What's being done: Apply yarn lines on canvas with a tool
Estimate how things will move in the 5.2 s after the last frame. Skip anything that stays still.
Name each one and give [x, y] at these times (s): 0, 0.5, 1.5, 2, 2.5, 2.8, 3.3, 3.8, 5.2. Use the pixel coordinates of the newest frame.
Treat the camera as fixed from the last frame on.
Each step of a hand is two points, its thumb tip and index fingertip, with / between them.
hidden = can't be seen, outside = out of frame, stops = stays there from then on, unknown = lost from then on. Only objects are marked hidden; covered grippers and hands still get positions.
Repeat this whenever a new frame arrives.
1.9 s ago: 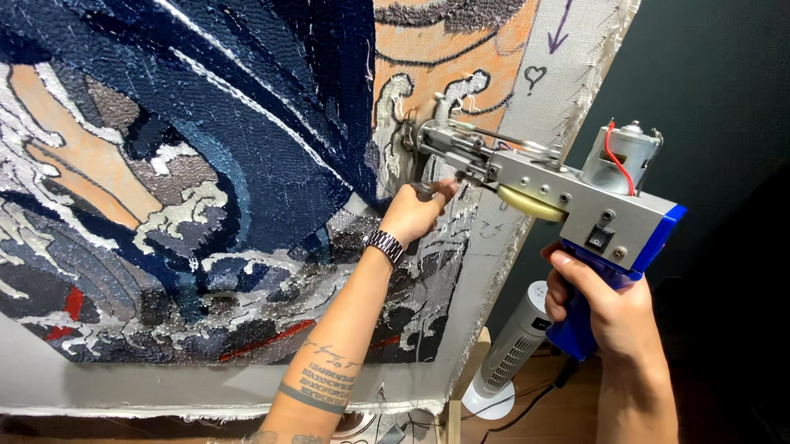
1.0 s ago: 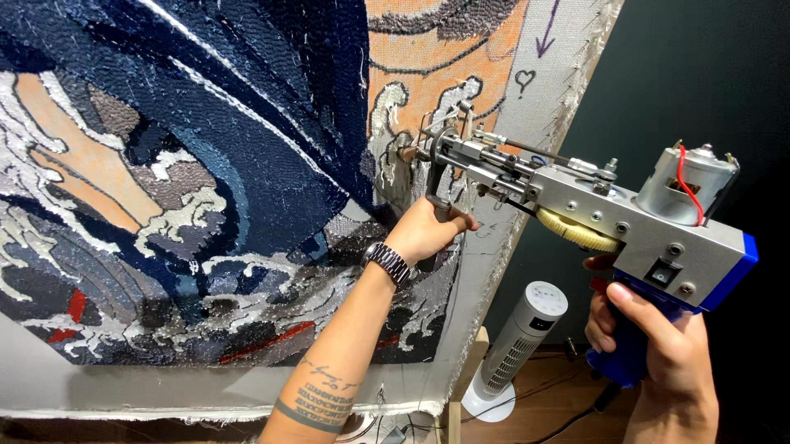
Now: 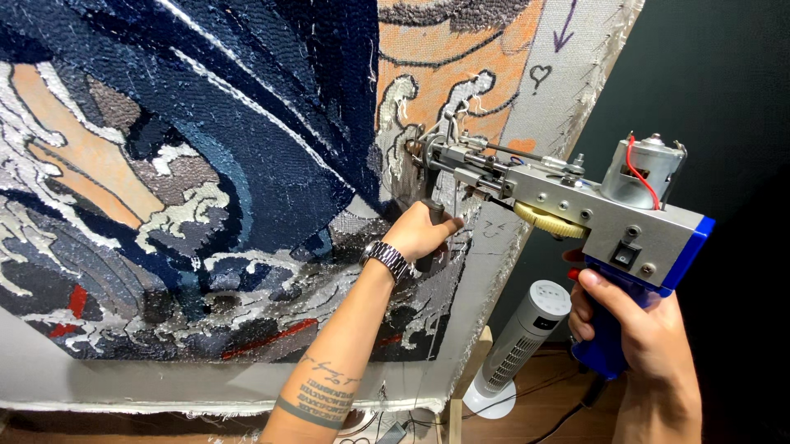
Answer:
silver and blue tufting gun: [596, 217] [562, 214] [589, 212] [636, 233] [614, 225] [608, 221] [575, 209] [581, 204] [618, 213]
left hand: [463, 219]/[438, 239] [450, 194]/[445, 214] [456, 192]/[465, 198] [473, 221]/[483, 231] [479, 220]/[455, 243] [477, 218]/[461, 240] [468, 205]/[438, 223] [467, 196]/[465, 208] [473, 226]/[461, 239]
right hand: [584, 274]/[567, 259] [548, 268]/[551, 254] [570, 264]/[557, 244] [623, 290]/[604, 263] [603, 283]/[591, 263] [599, 278]/[580, 261] [565, 266]/[564, 249] [568, 259]/[561, 262] [610, 272]/[585, 260]

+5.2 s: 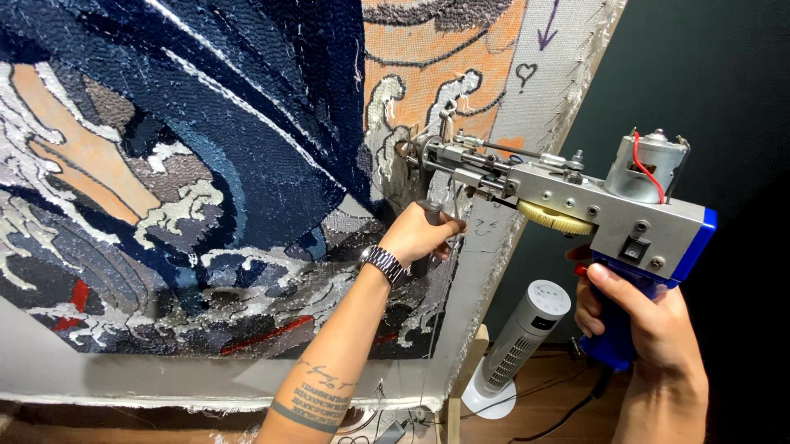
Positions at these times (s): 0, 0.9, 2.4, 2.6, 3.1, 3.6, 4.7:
silver and blue tufting gun: [604, 211] [558, 205] [587, 204] [605, 212] [640, 231] [602, 215] [563, 199]
left hand: [464, 224]/[451, 237] [462, 205]/[449, 220] [456, 188]/[461, 196] [455, 206]/[472, 208] [468, 231]/[478, 242] [456, 233]/[462, 243] [436, 191]/[425, 215]
right hand: [593, 269]/[570, 258] [546, 259]/[548, 242] [566, 253]/[563, 257] [590, 263]/[579, 244] [631, 288]/[616, 257] [595, 271]/[583, 252] [550, 253]/[556, 253]

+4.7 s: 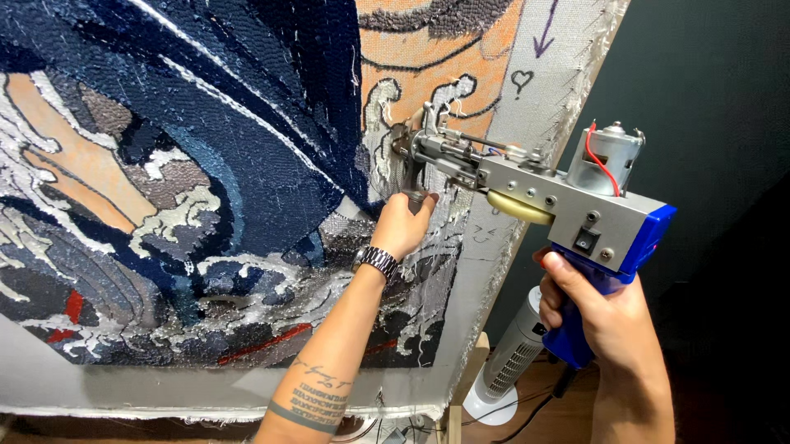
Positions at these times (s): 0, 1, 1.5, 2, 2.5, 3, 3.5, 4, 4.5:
silver and blue tufting gun: [559, 203] [612, 230] [619, 235] [595, 222] [577, 217] [545, 221] [560, 212] [610, 235] [641, 256]
left hand: [433, 197]/[422, 221] [459, 216]/[467, 221] [466, 225]/[459, 238] [462, 233]/[447, 241] [458, 225]/[444, 233] [444, 195]/[451, 217] [449, 193]/[443, 213] [456, 219]/[467, 229] [471, 234]/[475, 246]
right hand: [548, 258]/[554, 258] [601, 289]/[578, 278] [611, 295]/[587, 281] [589, 284]/[571, 273] [569, 275]/[568, 268] [532, 274]/[533, 273] [548, 265]/[548, 263] [595, 289]/[576, 269] [632, 313]/[597, 287]

